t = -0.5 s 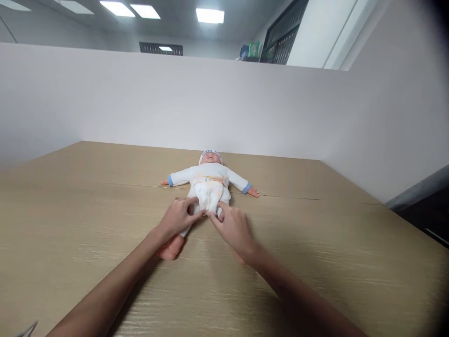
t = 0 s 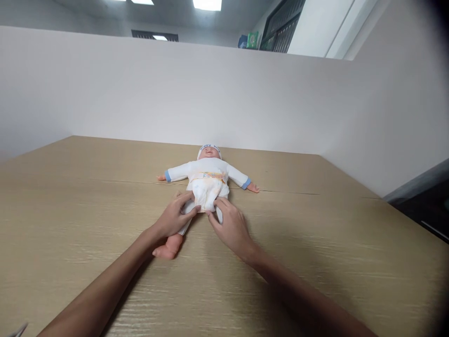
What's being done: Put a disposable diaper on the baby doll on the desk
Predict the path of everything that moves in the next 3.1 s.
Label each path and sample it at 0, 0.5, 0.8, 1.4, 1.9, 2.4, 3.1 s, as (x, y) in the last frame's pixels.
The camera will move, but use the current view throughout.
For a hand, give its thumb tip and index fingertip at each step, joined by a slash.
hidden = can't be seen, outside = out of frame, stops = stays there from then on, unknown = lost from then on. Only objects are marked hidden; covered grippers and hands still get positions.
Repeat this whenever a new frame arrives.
left hand: (201, 206)/(196, 208) (201, 204)/(191, 198) (202, 206)/(194, 203) (200, 196)/(201, 197) (203, 197)/(204, 197) (198, 196)/(200, 197) (180, 183)/(176, 180)
right hand: (210, 211)/(210, 211) (211, 204)/(221, 200) (213, 203)/(219, 206) (210, 204)/(213, 208) (210, 202)/(209, 198) (216, 202)/(220, 205) (241, 193)/(245, 190)

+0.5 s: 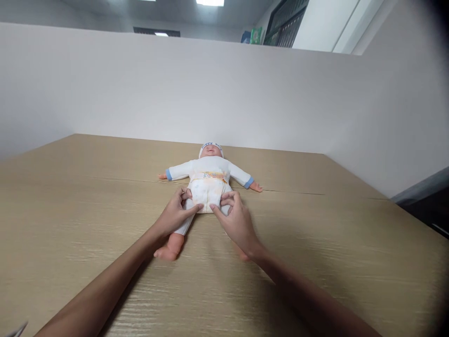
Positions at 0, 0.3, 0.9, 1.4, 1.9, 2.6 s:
left hand: (202, 203)/(192, 197) (203, 205)/(195, 202) (201, 195)/(202, 196) (205, 197)/(206, 197) (199, 195)/(201, 196) (181, 182)/(178, 179)
right hand: (213, 203)/(223, 199) (215, 203)/(221, 205) (212, 203)/(215, 207) (212, 201)/(210, 197) (218, 201)/(222, 204) (243, 192)/(247, 189)

